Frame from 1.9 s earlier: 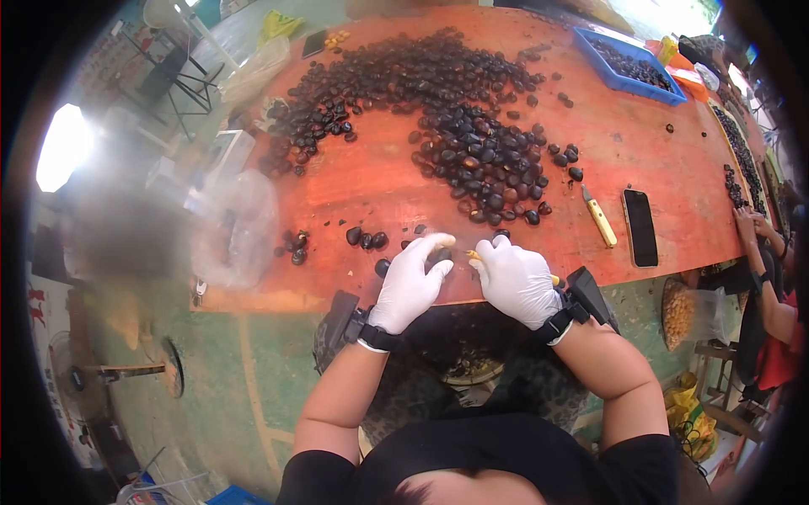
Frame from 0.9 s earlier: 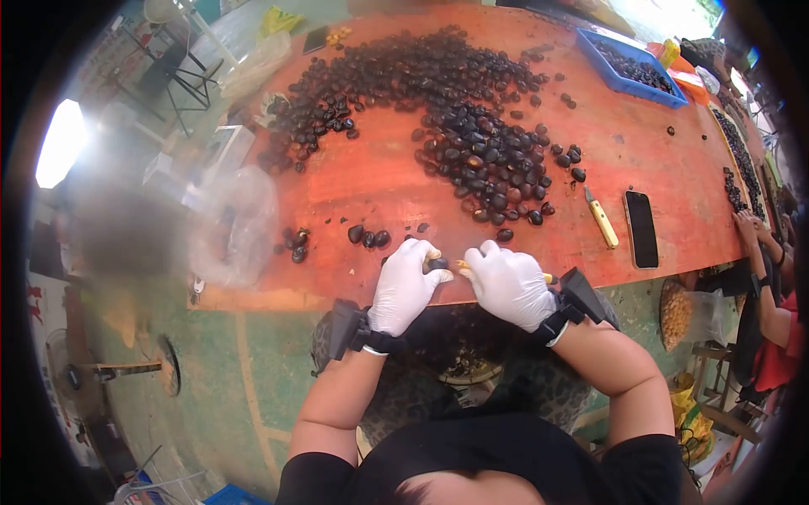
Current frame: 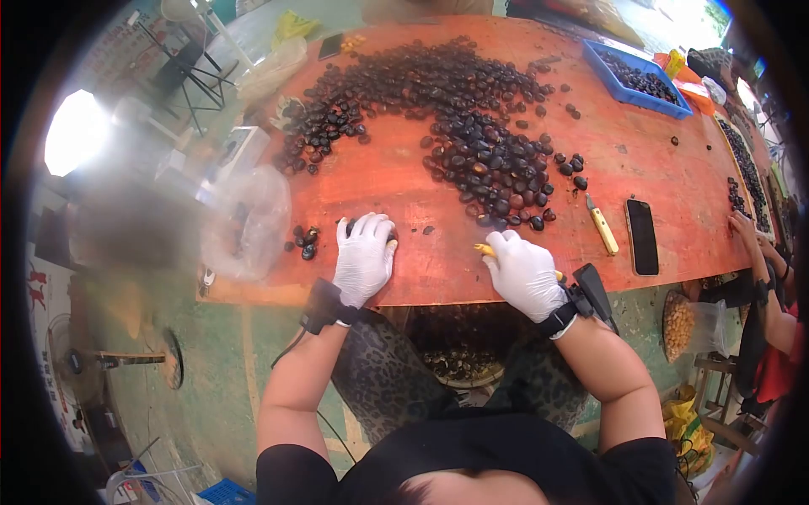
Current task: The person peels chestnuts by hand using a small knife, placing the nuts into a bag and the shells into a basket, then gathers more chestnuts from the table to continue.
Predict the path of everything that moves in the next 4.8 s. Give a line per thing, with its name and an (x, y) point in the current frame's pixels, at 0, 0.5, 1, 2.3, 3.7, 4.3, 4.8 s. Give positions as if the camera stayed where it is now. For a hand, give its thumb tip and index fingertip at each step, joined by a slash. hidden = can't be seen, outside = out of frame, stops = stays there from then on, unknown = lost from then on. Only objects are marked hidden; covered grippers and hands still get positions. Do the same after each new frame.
dark chestnut: hidden (453, 252) (447, 253) (438, 260) (394, 239) stops
dark chestnut: hidden hidden hidden hidden (442, 260) (440, 259) (422, 246)
left hand: (392, 245)/(392, 229) (464, 266)/(459, 233) (453, 273)/(450, 250) (445, 266)/(438, 255) (446, 271)/(449, 247) (448, 272)/(445, 256) (437, 260)/(434, 242)
right hand: (488, 259)/(495, 248) (488, 254)/(499, 241) (475, 267)/(486, 263) (484, 271)/(490, 265) (476, 269)/(483, 262) (483, 267)/(487, 263) (489, 264)/(497, 261)

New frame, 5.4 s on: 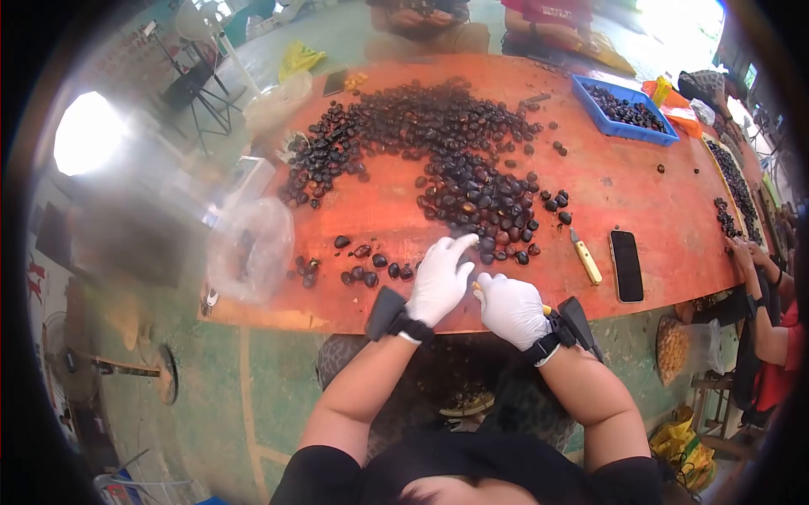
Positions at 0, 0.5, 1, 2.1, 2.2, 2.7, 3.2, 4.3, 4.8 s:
small yellow-handled knife: (506, 297) (491, 299) (493, 297) (512, 291) (512, 291) (484, 298) (484, 300) (522, 290) (487, 301)
dark chestnut: hidden (441, 288) (438, 286) (407, 273) (404, 271) (404, 271) (404, 271) hidden hidden
dark chestnut: hidden hidden hidden (457, 236) (457, 257) (441, 290) (438, 289) (422, 268) (422, 268)
dark chestnut: hidden hidden hidden hidden hidden hidden hidden (462, 279) (437, 296)
left hand: (467, 266)/(469, 240) (446, 299)/(446, 281) (445, 296)/(437, 281) (461, 249)/(454, 230) (461, 268)/(459, 252) (449, 300)/(447, 281) (450, 300)/(443, 284) (463, 289)/(464, 271) (446, 307)/(443, 290)
right hand: (480, 293)/(488, 288) (467, 298)/(475, 292) (472, 296)/(476, 292) (485, 285)/(496, 281) (485, 283)/(496, 279) (464, 298)/(469, 293) (465, 300)/(468, 294) (494, 284)/(503, 281) (464, 304)/(469, 299)

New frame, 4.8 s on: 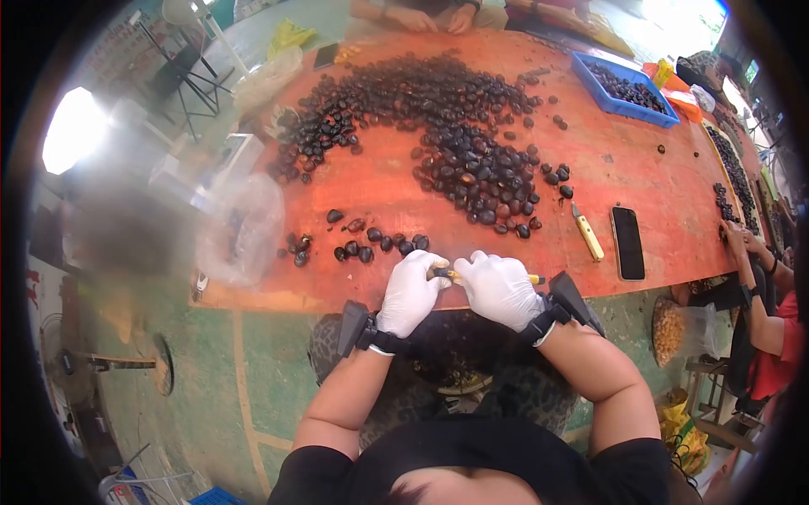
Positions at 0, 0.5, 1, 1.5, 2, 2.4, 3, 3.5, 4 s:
small yellow-handled knife: (488, 276) (500, 280) (519, 268) (520, 269) (516, 268) (516, 269) (516, 271) (508, 269) (491, 273)
dark chestnut: hidden hidden hidden hidden (455, 208) (277, 213) hidden hidden hidden
dark chestnut: hidden hidden hidden hidden hidden hidden (472, 221) (445, 256) (444, 261)
left hand: (446, 282)/(442, 265) (447, 280)/(437, 266) (432, 247)/(434, 224) (413, 235)/(410, 213) (456, 217)/(455, 198) (288, 214)/(278, 198) (476, 226)/(467, 208) (443, 266)/(446, 245) (446, 272)/(442, 255)
right hand: (464, 279)/(469, 273) (475, 282)/(481, 276) (492, 263)/(502, 259) (491, 264)/(501, 259) (489, 265)/(498, 259) (486, 263)/(497, 258) (487, 265)/(498, 260) (479, 265)/(490, 260) (468, 271)/(473, 266)

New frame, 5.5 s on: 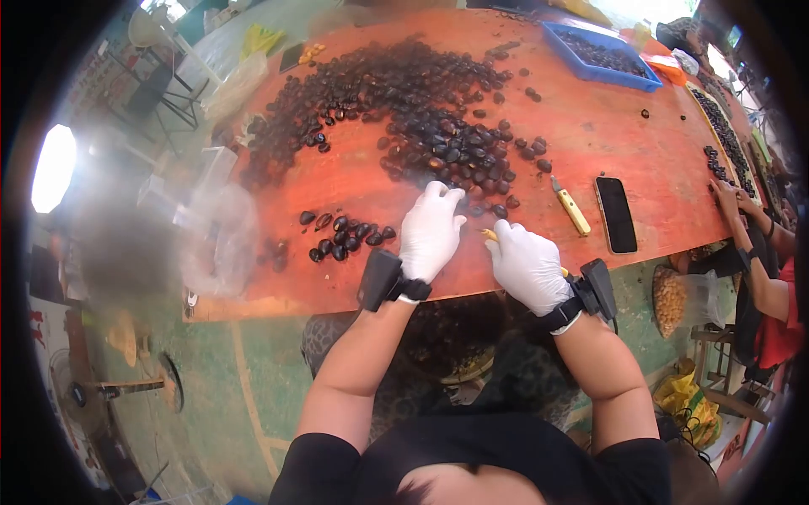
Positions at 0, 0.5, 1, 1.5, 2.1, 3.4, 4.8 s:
small yellow-handled knife: (518, 250) (531, 242) (484, 247) (495, 250) (511, 251) (487, 250) (509, 242)
dark chestnut: (460, 206) (444, 241) (429, 249) (435, 249) (412, 242) (370, 246) (370, 246)
left hand: (461, 219)/(460, 193) (443, 248)/(448, 228) (440, 259)/(435, 239) (444, 259)/(433, 240) (413, 251)/(411, 233) (442, 256)/(441, 241) (445, 230)/(445, 211)
right hand: (491, 242)/(503, 238) (500, 246)/(511, 239) (457, 252)/(459, 246) (465, 251)/(474, 246) (480, 249)/(490, 243) (458, 252)/(465, 248) (478, 239)/(489, 235)

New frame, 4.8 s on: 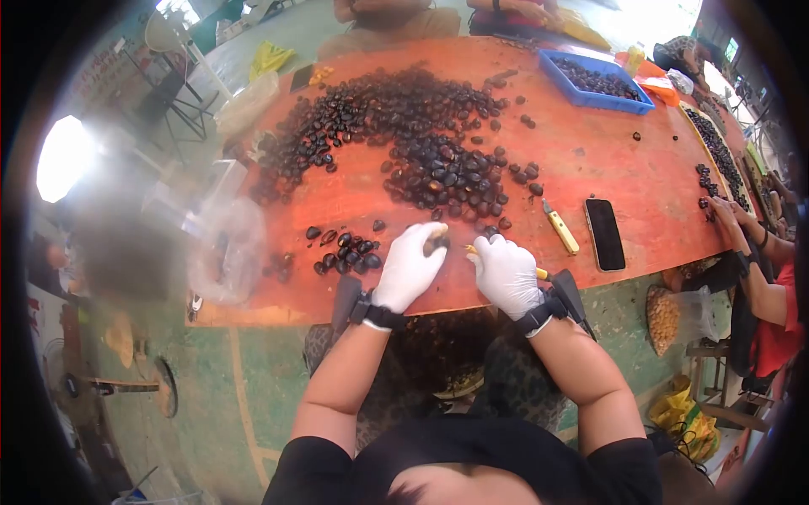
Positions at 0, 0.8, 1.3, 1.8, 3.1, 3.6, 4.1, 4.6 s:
small yellow-handled knife: (501, 260) (476, 270) (490, 265) (497, 262) (490, 276) (498, 269) stops
dark chestnut: (439, 241) (425, 264) (414, 233) stops
dark chestnut: hidden hidden hidden (440, 254) (433, 267) (423, 261) (413, 254) (413, 254)
dark chestnut: hidden hidden hidden hidden hidden (445, 188) (421, 202) hidden
left hand: (441, 247)/(441, 230) (437, 274)/(424, 261) (425, 251)/(415, 228) (444, 264)/(442, 249) (433, 271)/(431, 260) (452, 203)/(450, 199) (423, 211)/(421, 205) (218, 247)/(208, 237)
right hand: (472, 257)/(482, 253) (452, 271)/(456, 265) (463, 264)/(471, 259) (469, 259)/(479, 254) (464, 275)/(470, 270) (470, 265)/(480, 260) (476, 265)/(482, 260) (468, 266)/(478, 260)

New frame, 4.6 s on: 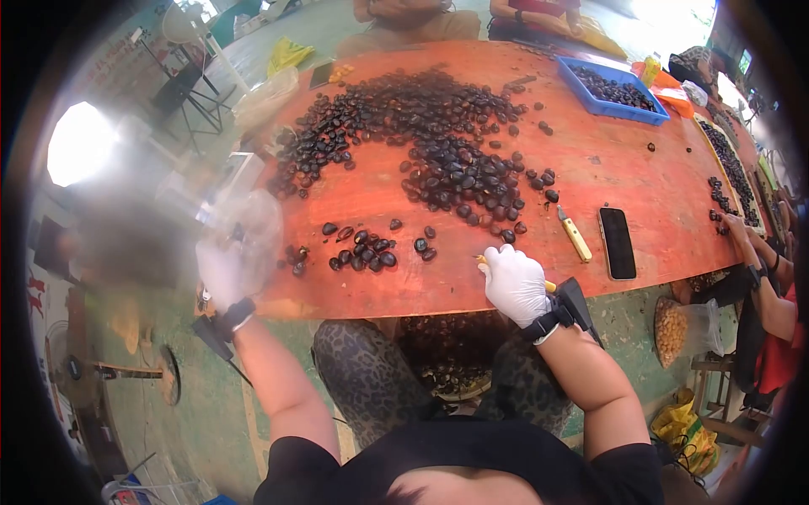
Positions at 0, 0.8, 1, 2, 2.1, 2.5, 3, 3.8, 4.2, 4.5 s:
small yellow-handled knife: (511, 270) (514, 271) (508, 275) (496, 281) (498, 280) (498, 282) (506, 276) stops
dark chestnut: hidden (435, 240) (442, 271) (441, 274) (442, 274) (440, 274) hidden hidden (392, 262) (392, 262)
dark chestnut: hidden hidden hidden hidden hidden hidden hidden (431, 176) (399, 220) (265, 218)
left hand: (234, 238)/(224, 228) (438, 252)/(438, 232) (446, 283)/(446, 263) (448, 286)/(436, 272) (448, 285)/(436, 272) (445, 287)/(436, 272) (434, 249)/(425, 234) (441, 208)/(441, 202) (389, 217)/(399, 212) (267, 219)/(264, 208)
right hand: (482, 268)/(493, 263) (485, 267)/(496, 261) (478, 273)/(488, 268) (471, 282)/(479, 276) (472, 281)/(480, 276) (473, 283)/(479, 277) (479, 274)/(489, 270) stops

